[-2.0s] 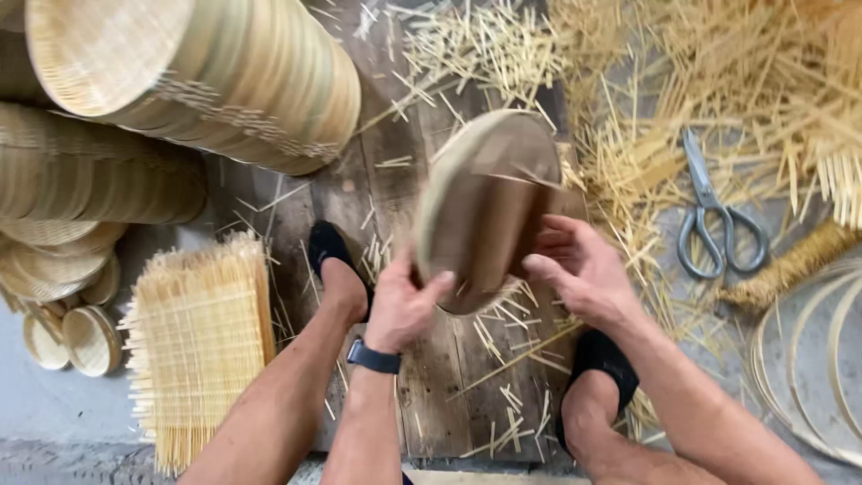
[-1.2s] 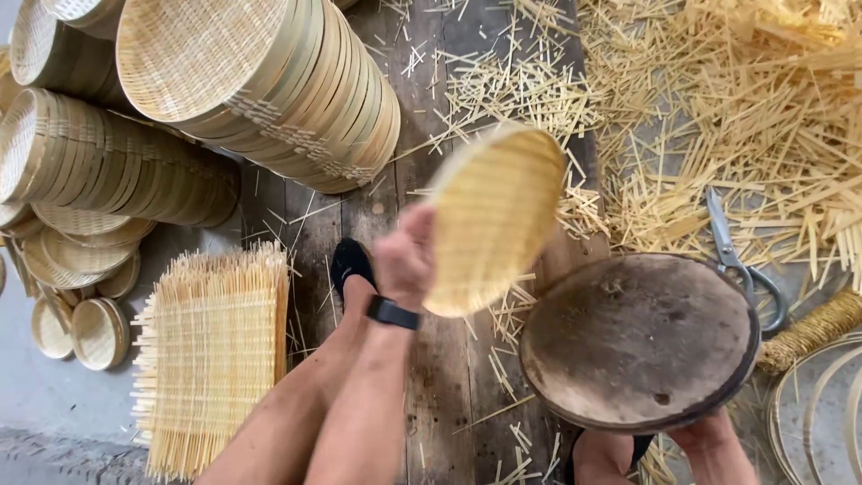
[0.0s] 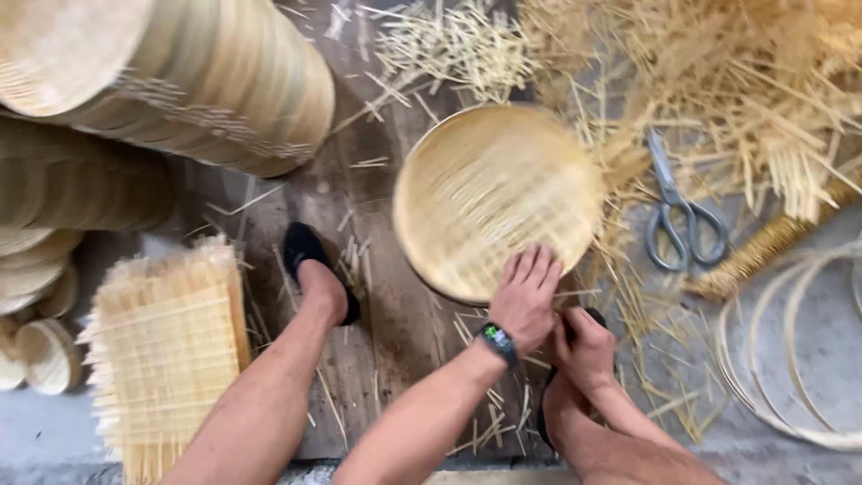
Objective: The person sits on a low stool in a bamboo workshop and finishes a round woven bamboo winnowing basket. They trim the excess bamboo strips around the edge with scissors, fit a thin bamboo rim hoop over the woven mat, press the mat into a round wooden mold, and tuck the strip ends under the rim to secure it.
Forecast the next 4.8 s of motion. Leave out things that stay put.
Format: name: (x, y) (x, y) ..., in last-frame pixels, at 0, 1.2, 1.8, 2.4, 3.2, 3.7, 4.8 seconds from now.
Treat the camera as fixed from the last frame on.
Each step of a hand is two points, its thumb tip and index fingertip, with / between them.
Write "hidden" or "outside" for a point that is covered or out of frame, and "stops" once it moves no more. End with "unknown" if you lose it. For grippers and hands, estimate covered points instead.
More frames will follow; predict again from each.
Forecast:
round woven bamboo tray: (498, 202) outside outside outside outside outside hidden
woven bamboo mat: (166, 357) (166, 357) (166, 357) (158, 376) (167, 378) (234, 245) (478, 213)
left hand: (553, 297)/(554, 255) (93, 72)/(96, 52) (149, 134)/(89, 75) (287, 310)/(244, 281) (298, 286)/(288, 265) (320, 302)/(330, 291) (479, 311)/(483, 234)
right hand: (554, 322)/(564, 324) (563, 319)/(566, 317) (566, 318)/(569, 316) (565, 315)/(568, 313) (558, 312)/(561, 312) (564, 307)/(569, 307) (579, 245)/(579, 239)

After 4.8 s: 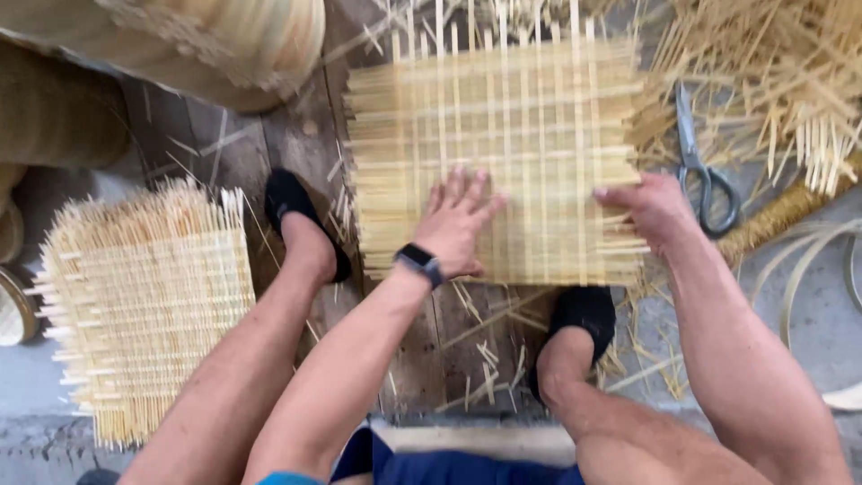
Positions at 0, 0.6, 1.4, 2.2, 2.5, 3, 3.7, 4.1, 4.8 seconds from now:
thin bamboo rim hoop: (824, 303) (824, 303) (682, 105) (509, 205) (541, 123) (504, 166) (499, 164) (504, 166) (510, 170)
left hand: (488, 265)/(498, 183) (496, 271)/(519, 197) (431, 120)/(477, 118) (380, 185)/(409, 216) (373, 159)/(374, 129) (364, 140)/(387, 154) (403, 177)/(397, 167) (406, 185)/(400, 176) (413, 186)/(407, 181)
right hand: (598, 200)/(596, 193) (805, 305)/(815, 307) outside (717, 88)/(651, 68) (785, 99)/(711, 115) (666, 128)/(627, 144) (602, 155)/(611, 144) (603, 157)/(614, 150) (609, 157)/(617, 155)

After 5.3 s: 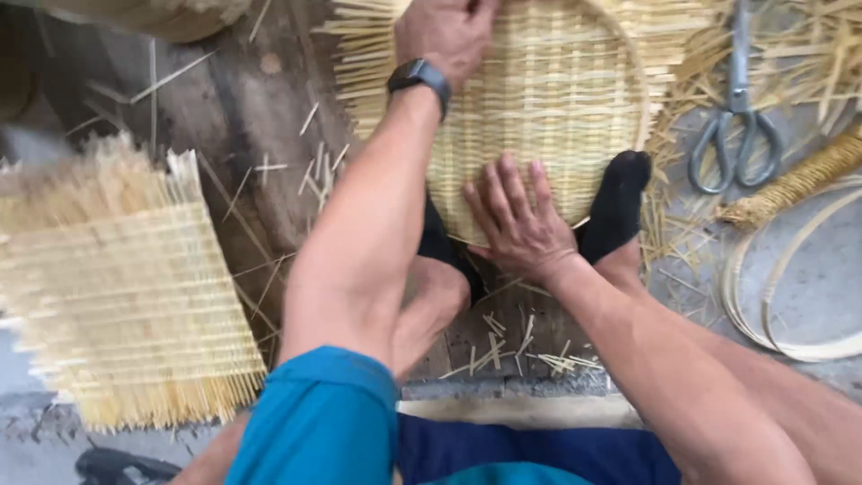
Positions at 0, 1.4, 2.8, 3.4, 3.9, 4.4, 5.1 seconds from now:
round dark wooden mold: hidden hidden hidden (514, 163) (508, 185) (520, 190) (491, 169)
woven bamboo mat: (532, 115) (504, 164) (489, 155) (518, 164) (512, 186) (524, 189) (497, 167)
thin bamboo rim hoop: (532, 115) (502, 169) (488, 155) (514, 167) hidden hidden hidden
large metal scissors: (737, 110) (737, 110) (737, 110) (737, 110) (737, 110) (737, 110) (672, 122)
left hand: outside/(475, 3) (462, 59)/(445, 82) (373, 127)/(383, 151) (334, 111)/(357, 102) (519, 183)/(435, 152) (504, 210)/(456, 151) (529, 197)/(514, 135)
right hand: (469, 244)/(468, 179) (574, 60)/(569, 101) (579, 146)/(597, 142) (661, 112)/(607, 126) (520, 164)/(537, 88) (529, 185)/(559, 122) (634, 185)/(685, 166)

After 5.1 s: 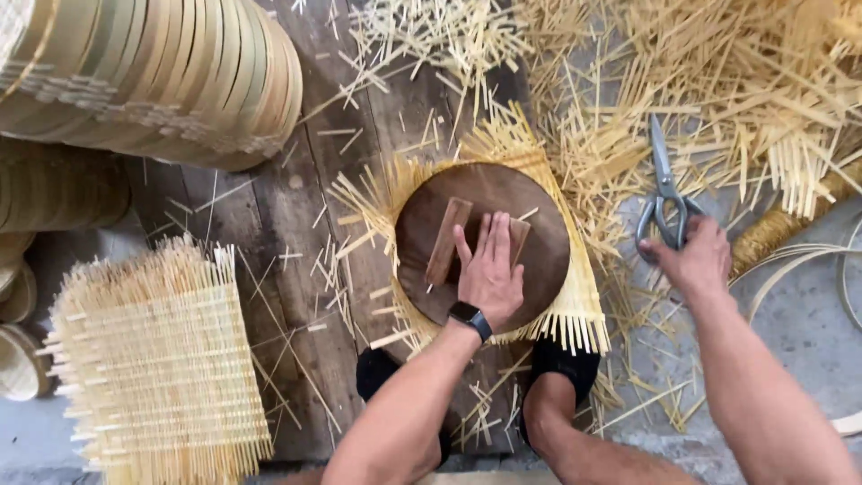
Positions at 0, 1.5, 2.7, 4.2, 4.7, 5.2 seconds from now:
round dark wooden mold: (482, 247) (485, 257) (469, 258) stops
woven bamboo mat: (482, 247) (484, 257) (469, 258) stops
large metal scissors: (667, 193) (575, 205) (585, 217) (556, 208) (564, 210) (584, 212)
bunch of bamboo strip offcuts: hidden (538, 211) (531, 228) (560, 266) (561, 299) (599, 281)
left hand: (521, 270)/(500, 216) (506, 293)/(512, 236) (501, 236)/(416, 235) (506, 276)/(463, 214) (490, 292)/(481, 223) (470, 300)/(497, 239)
right hand: (642, 252)/(696, 232) (587, 222)/(612, 206) (607, 229)/(620, 222) (591, 211)/(600, 211) (578, 222)/(603, 204) (603, 214)/(615, 211)

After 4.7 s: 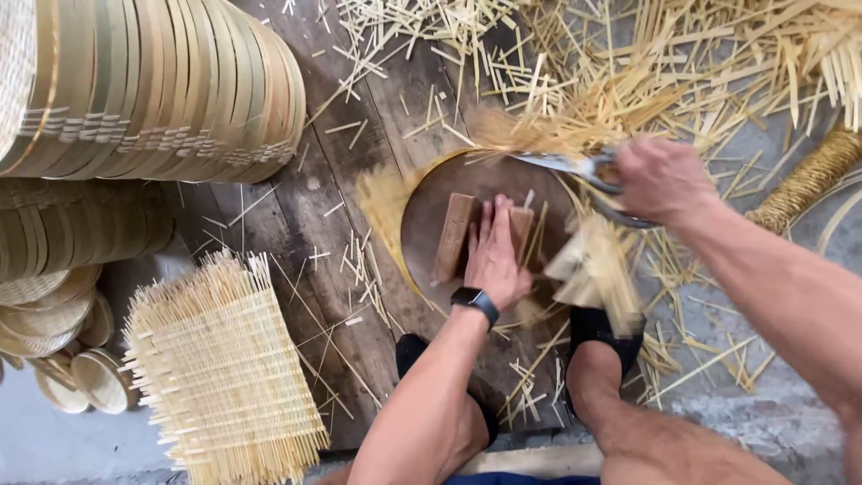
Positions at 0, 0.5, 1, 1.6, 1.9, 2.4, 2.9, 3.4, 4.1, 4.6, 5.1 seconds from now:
round dark wooden mold: (489, 236) (489, 234) (490, 225) (491, 235) (492, 234) (495, 235) (494, 239) (499, 246) (499, 246) (493, 253) (494, 246)
thin bamboo rim hoop: (489, 236) (489, 234) (490, 225) (491, 235) (492, 234) (495, 235) (494, 239) (499, 246) (499, 246) (493, 253) (494, 246)
large metal scissors: (593, 171) (617, 169) (612, 164) (587, 167) (614, 168) (594, 169) (577, 168) (784, 200) (735, 106) (676, 137) (676, 137)
bunch of bamboo strip offcuts: (599, 267) (637, 238) (595, 151) (584, 104) (613, 114) (605, 134) (587, 130) (744, 92) (791, 44) stops
left hand: (521, 268)/(503, 197) (502, 278)/(522, 213) (497, 280)/(529, 237) (513, 188)/(434, 220) (528, 212)/(440, 210) (541, 239)/(460, 199) (540, 260)/(471, 196) (423, 228)/(412, 174) (502, 120)/(498, 125) (532, 174)/(517, 166) (418, 199)/(416, 208)
right hand: (611, 182)/(639, 157) (641, 169)/(654, 163) (644, 170)/(657, 164) (592, 179)/(627, 149) (641, 172)/(657, 168) (618, 192)/(640, 157) (614, 187)/(625, 147) (768, 231)/(811, 241) (738, 142)/(761, 138) (571, 238)/(580, 237) (580, 259)/(596, 258)

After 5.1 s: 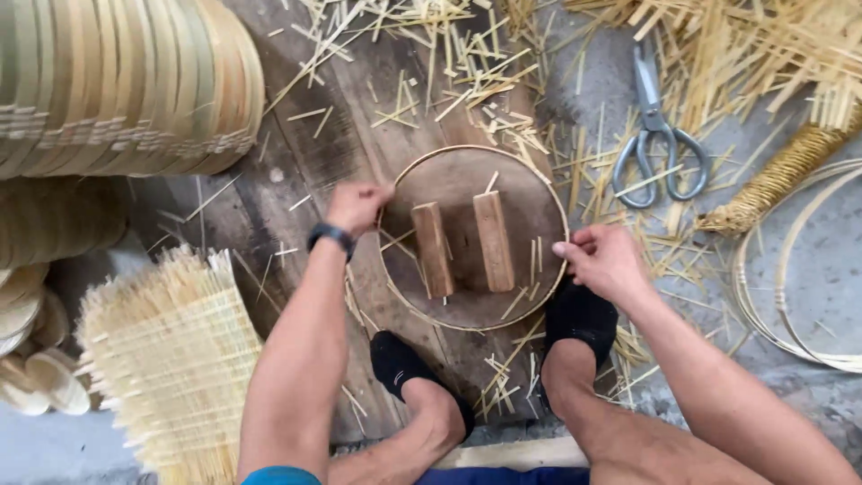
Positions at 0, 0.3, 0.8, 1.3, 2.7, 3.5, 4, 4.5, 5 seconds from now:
round dark wooden mold: (471, 237) (474, 240) (459, 240) (470, 203) (575, 327) (415, 403) (272, 471) stops
woven bamboo mat: hidden hidden hidden hidden (372, 137) (469, 174) (471, 115) (192, 113) outside
thin bamboo rim hoop: (471, 237) (477, 238) (474, 229) (485, 188) (370, 140) (464, 181) (452, 133) (148, 126) outside
left hand: (392, 188)/(391, 197) (397, 203)/(392, 202) (397, 251)/(392, 253) (473, 280)/(464, 283) (227, 139)/(281, 180) (528, 209)/(524, 187) (426, 232)/(436, 217) unknown
right hand: (558, 248)/(574, 246) (565, 248)/(576, 249) (565, 240)/(577, 242) (581, 218)/(589, 218) (599, 246)/(580, 219) (567, 277)/(560, 273) (578, 279)/(565, 274) (583, 276)/(569, 270) (583, 276)/(571, 269)

